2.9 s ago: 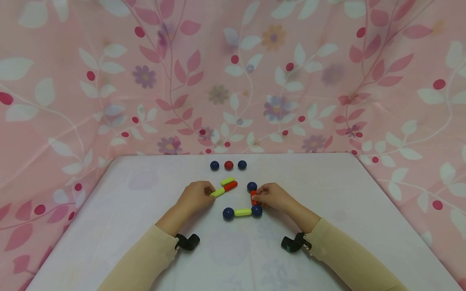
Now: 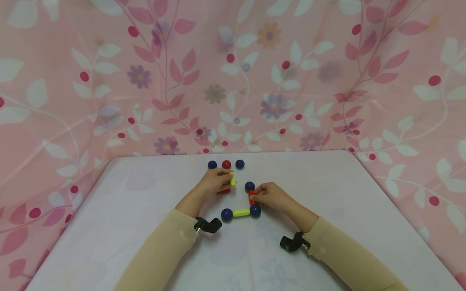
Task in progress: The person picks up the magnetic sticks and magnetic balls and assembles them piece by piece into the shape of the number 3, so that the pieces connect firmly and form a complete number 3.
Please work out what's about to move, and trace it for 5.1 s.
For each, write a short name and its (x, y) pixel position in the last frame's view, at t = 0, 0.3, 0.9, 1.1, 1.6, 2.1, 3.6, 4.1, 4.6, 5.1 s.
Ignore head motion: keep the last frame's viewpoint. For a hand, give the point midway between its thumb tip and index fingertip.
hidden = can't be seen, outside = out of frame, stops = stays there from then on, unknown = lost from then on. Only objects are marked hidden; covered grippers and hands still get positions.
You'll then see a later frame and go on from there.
yellow magnetic stick: (233, 179) (236, 176) (245, 173) (246, 174) (247, 177) (247, 178) (246, 179) (246, 180) stops
left hand: (232, 175) (236, 172) (244, 169) (245, 171) (245, 174) (246, 175) (215, 163) stops

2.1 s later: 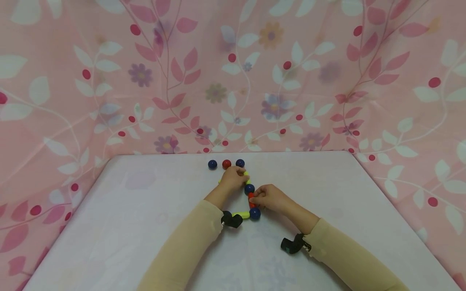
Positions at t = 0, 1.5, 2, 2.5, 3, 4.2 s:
blue magnetic ball: (213, 165) (213, 165) (213, 165) (212, 164) (212, 165) (237, 165)
left hand: (246, 175) (215, 162) (211, 161) (214, 162) (213, 164) (237, 164)
right hand: (251, 201) (249, 191) (249, 191) (249, 193) stops

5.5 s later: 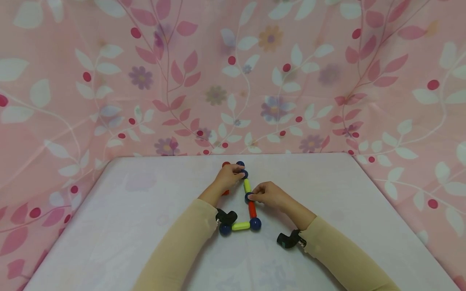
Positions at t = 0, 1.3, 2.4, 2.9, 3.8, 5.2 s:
left hand: (243, 172) (245, 174) (230, 171) (222, 174) (223, 180) (223, 181)
right hand: (250, 198) (249, 198) (249, 198) (249, 198) (249, 198) (253, 183)

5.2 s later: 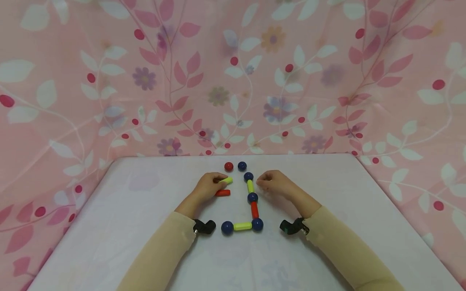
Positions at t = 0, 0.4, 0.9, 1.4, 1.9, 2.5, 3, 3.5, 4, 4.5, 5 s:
yellow magnetic stick: (227, 180) (227, 180) (227, 179) (233, 177) (237, 177) stops
left hand: (225, 182) (226, 181) (226, 181) (231, 178) (234, 178) (236, 178) (230, 170) (227, 164) stops
right hand: (255, 183) (251, 175) (246, 176) stops

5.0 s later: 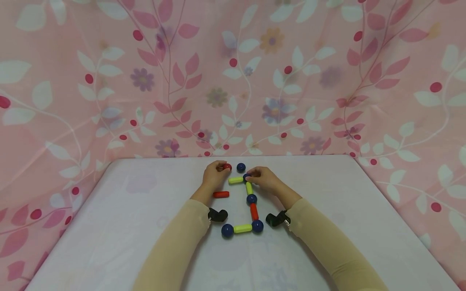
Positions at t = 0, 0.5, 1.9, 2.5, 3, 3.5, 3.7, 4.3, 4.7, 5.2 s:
red magnetic stick: (221, 194) (221, 194) (221, 194) (221, 194) (221, 194) (223, 194) (223, 194) (226, 196) (228, 199) (231, 201)
red magnetic ball: (227, 167) (225, 171) (224, 180) stops
left hand: (227, 167) (224, 171) (223, 179) (220, 182) (220, 192) (220, 196) (221, 196) (223, 198) (225, 201) (228, 203)
right hand: (245, 177) (244, 177) (245, 177) (245, 177) (245, 177) (245, 178) (246, 178) (246, 177) (249, 176) (251, 185)

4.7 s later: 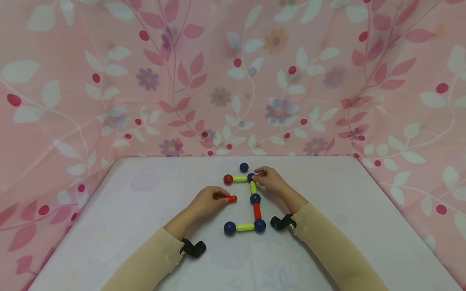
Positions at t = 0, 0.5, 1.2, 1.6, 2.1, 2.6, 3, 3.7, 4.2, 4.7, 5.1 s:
red magnetic stick: (231, 198) (234, 200) (239, 200) stops
left hand: (228, 200) (231, 202) (236, 201) (238, 199) (240, 199) (240, 199) (241, 198) (240, 182) (243, 168) (242, 163) (244, 166)
right hand: (252, 175) (254, 185) (255, 197) stops

